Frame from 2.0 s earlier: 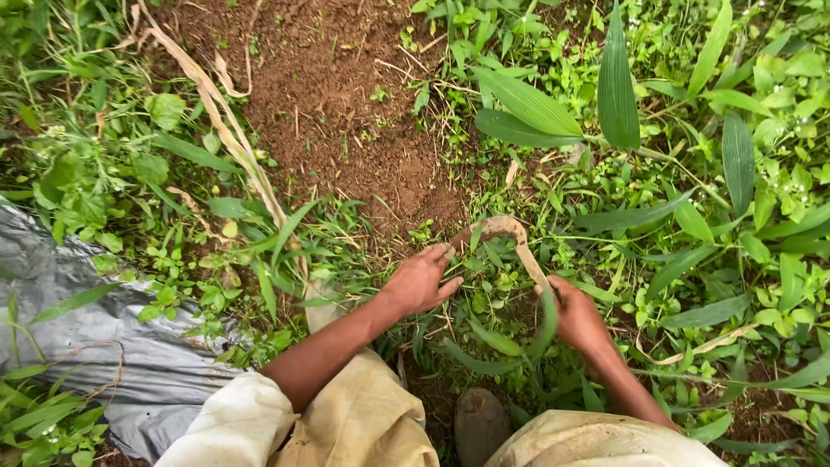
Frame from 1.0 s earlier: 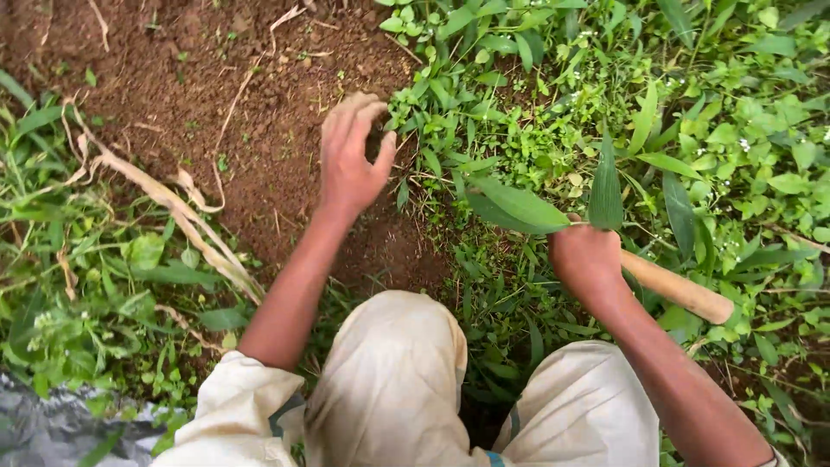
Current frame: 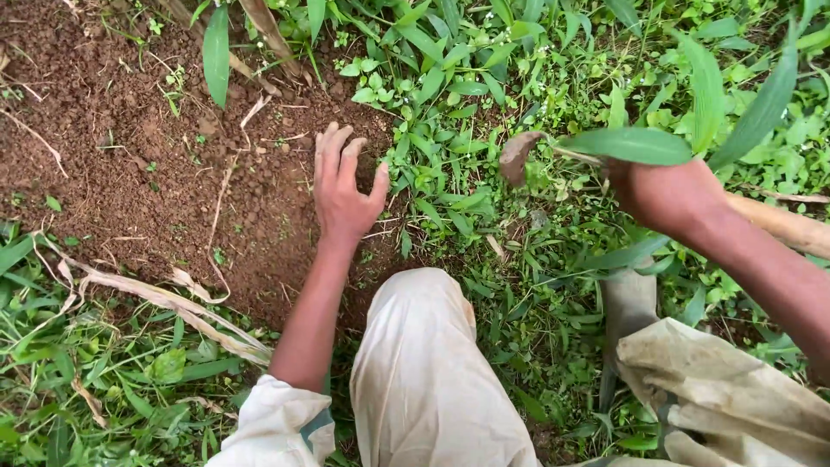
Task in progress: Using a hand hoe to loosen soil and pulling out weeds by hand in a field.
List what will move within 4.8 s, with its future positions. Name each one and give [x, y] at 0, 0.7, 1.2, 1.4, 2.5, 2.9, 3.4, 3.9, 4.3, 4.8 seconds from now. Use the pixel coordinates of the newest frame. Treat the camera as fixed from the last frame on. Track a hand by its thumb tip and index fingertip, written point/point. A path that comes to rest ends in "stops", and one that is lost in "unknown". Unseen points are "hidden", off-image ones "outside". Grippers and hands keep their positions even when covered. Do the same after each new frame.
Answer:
hand hoe with curved blade and wooden handle: [674, 188] [544, 53] [520, 74] [531, 81] [519, 96] [568, 61] [552, 77] [528, 102] [522, 147] [542, 147]
left hand: [383, 162]/[364, 140] [419, 119]/[380, 113] [421, 149]/[410, 113] [416, 147]/[406, 132] [429, 173]/[426, 162] [442, 184]/[429, 171] [472, 219]/[470, 223] [462, 192]/[432, 192] [434, 182]/[429, 173] [429, 223]/[428, 220]
right hand: [618, 160]/[627, 175] [550, 70]/[564, 85] [526, 93]/[531, 103] [536, 98]/[545, 105] [531, 118]/[522, 121] [561, 84]/[549, 75] [552, 97]/[539, 97] [531, 122]/[522, 126] [536, 163]/[523, 165] [562, 159]/[556, 161]

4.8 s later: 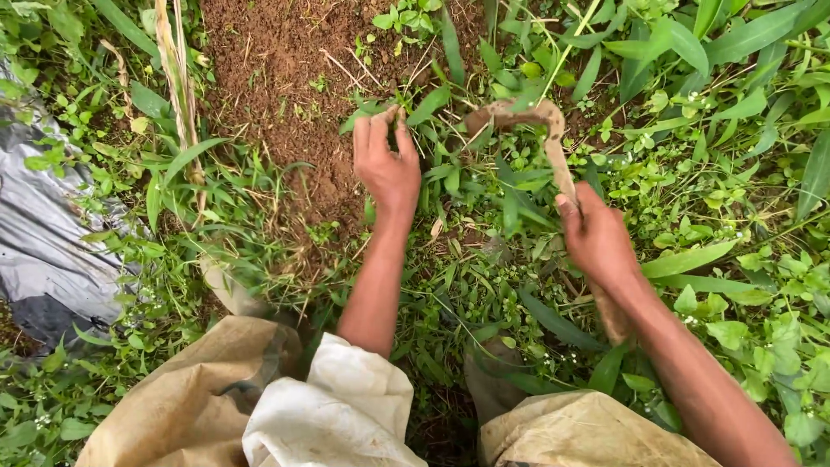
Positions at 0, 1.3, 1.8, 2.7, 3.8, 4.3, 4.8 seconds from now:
hand hoe with curved blade and wooden handle: [564, 182] [540, 118] [548, 131] [521, 140] [533, 130] [561, 153] [540, 144]
tuft of thin grassy weeds: hidden hidden [391, 133] [405, 137] [403, 150] [405, 154] [402, 163]
left hand: [395, 123]/[395, 117] [372, 174]/[363, 172] [401, 144]/[402, 149] [410, 153]/[421, 168] [408, 164]/[420, 182] [412, 170]/[421, 185] [406, 178]/[415, 195]
right hand: [565, 212]/[560, 212] [524, 137]/[511, 135] [545, 155]/[543, 170] [517, 163]/[515, 170] [531, 151]/[520, 157] [557, 175]/[547, 184] [532, 166]/[532, 173]

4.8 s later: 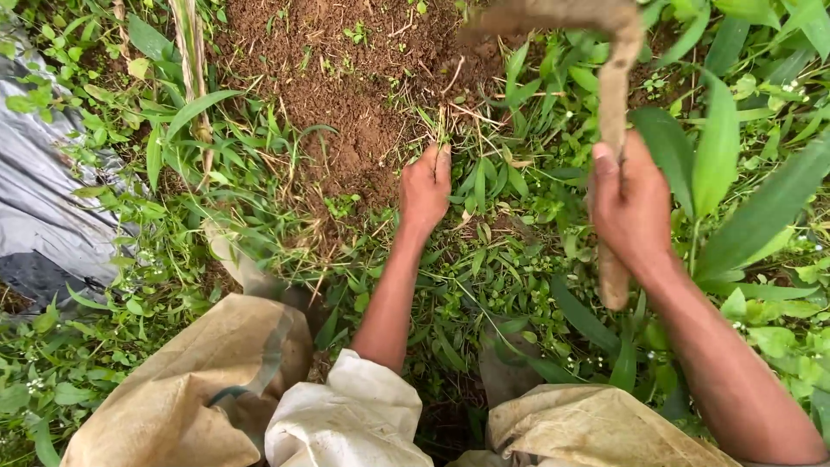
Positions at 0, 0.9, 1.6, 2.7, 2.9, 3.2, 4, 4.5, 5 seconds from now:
hand hoe with curved blade and wooden handle: [612, 127] [577, 152] [646, 116] [589, 133] [542, 191] [551, 214] [616, 146] [645, 98] [644, 109]
tuft of thin grassy weeds: [440, 135] [437, 158] [438, 169] hidden hidden hidden hidden hidden hidden
left hand: [444, 153]/[451, 173] [447, 188]/[451, 192] [450, 204]/[450, 193] [441, 158]/[400, 138] [436, 161]/[404, 135] [439, 180]/[426, 173] [423, 113]/[425, 119] [443, 207]/[444, 208] [448, 209]/[444, 214]
right hand: [600, 152]/[596, 159] [573, 177]/[569, 170] [619, 129]/[610, 125] [572, 156]/[563, 163] [541, 212]/[541, 219] [547, 236]/[548, 242] [602, 176]/[594, 185] [630, 118]/[619, 106] [628, 122]/[620, 105]

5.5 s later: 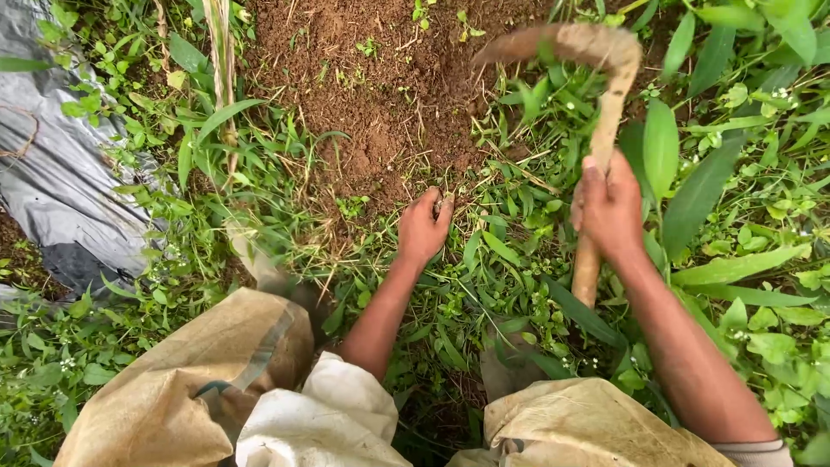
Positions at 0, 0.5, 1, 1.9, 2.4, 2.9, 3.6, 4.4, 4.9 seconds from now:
hand hoe with curved blade and wooden handle: [602, 145] [577, 136] [611, 145] [617, 134] [603, 169] [659, 158] [587, 169] [609, 220] [563, 184]
left hand: [449, 207]/[447, 204] [452, 210]/[449, 209] [453, 204]/[448, 210] [451, 204]/[447, 213] [448, 200]/[438, 193] [515, 192]/[508, 160] [495, 213]/[494, 175] [499, 193]/[495, 153] [491, 205]/[479, 169]
right hand: [593, 168]/[585, 154] [571, 155]/[561, 151] [604, 167]/[595, 161] [609, 155]/[602, 162] [596, 200]/[593, 195] [649, 179]/[633, 178] [582, 192]/[583, 188] [599, 240]/[600, 236] [560, 220]/[560, 208]

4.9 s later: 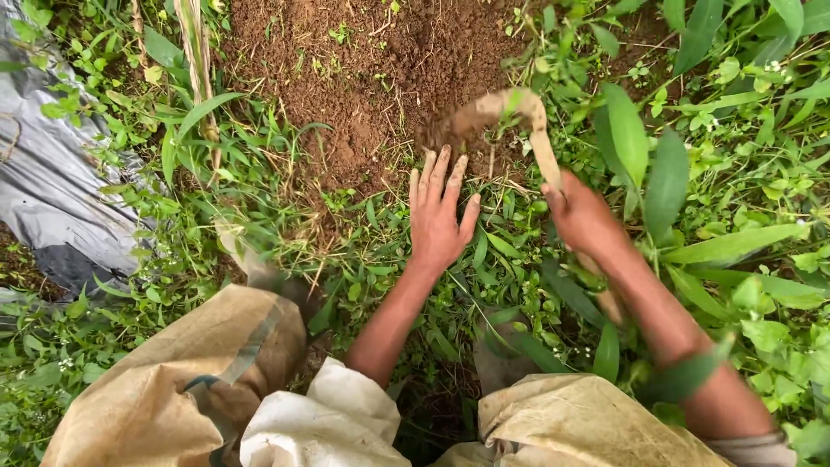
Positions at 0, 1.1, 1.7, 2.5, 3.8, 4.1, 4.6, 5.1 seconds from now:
hand hoe with curved blade and wooden handle: [549, 171] [670, 172] [695, 166] [727, 112] [647, 142] [647, 123] [616, 221] [696, 142]
left hand: [475, 195]/[462, 159] [515, 117]/[506, 111] [528, 63]/[529, 16] [516, 80]/[515, 73] [488, 147]/[502, 125] [474, 163]/[502, 134] [512, 199]/[532, 157] [527, 214]/[523, 170]
right hand: [546, 208]/[547, 196] [648, 194]/[643, 196] [670, 186]/[665, 198] [711, 131]/[692, 148] [640, 164]/[628, 174] [626, 140]/[619, 152] [614, 248]/[617, 258] [691, 163]/[680, 185]

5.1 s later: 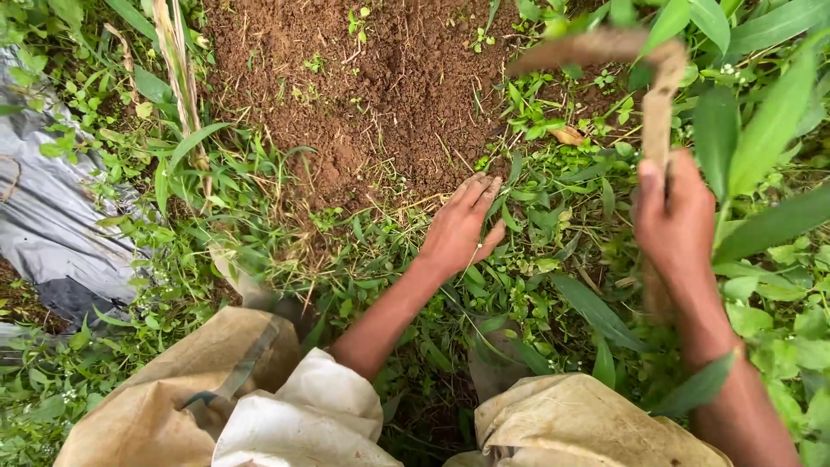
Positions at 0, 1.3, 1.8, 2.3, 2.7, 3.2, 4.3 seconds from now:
hand hoe with curved blade and wooden handle: [655, 145] [633, 124] [624, 133] [608, 198] [611, 217] [746, 126] [748, 139]
left hand: [504, 223]/[498, 180] [499, 240]/[491, 194] [498, 240]/[491, 195] [513, 233]/[488, 181] [541, 229]/[521, 191] [525, 251]/[525, 194] [550, 40]/outside
right hand: [652, 165]/[645, 187] [627, 141]/[620, 156] [619, 147]/[612, 165] [608, 217]/[602, 223] [607, 232]/[619, 219] [716, 149]/[727, 130] [727, 159]/[740, 139]

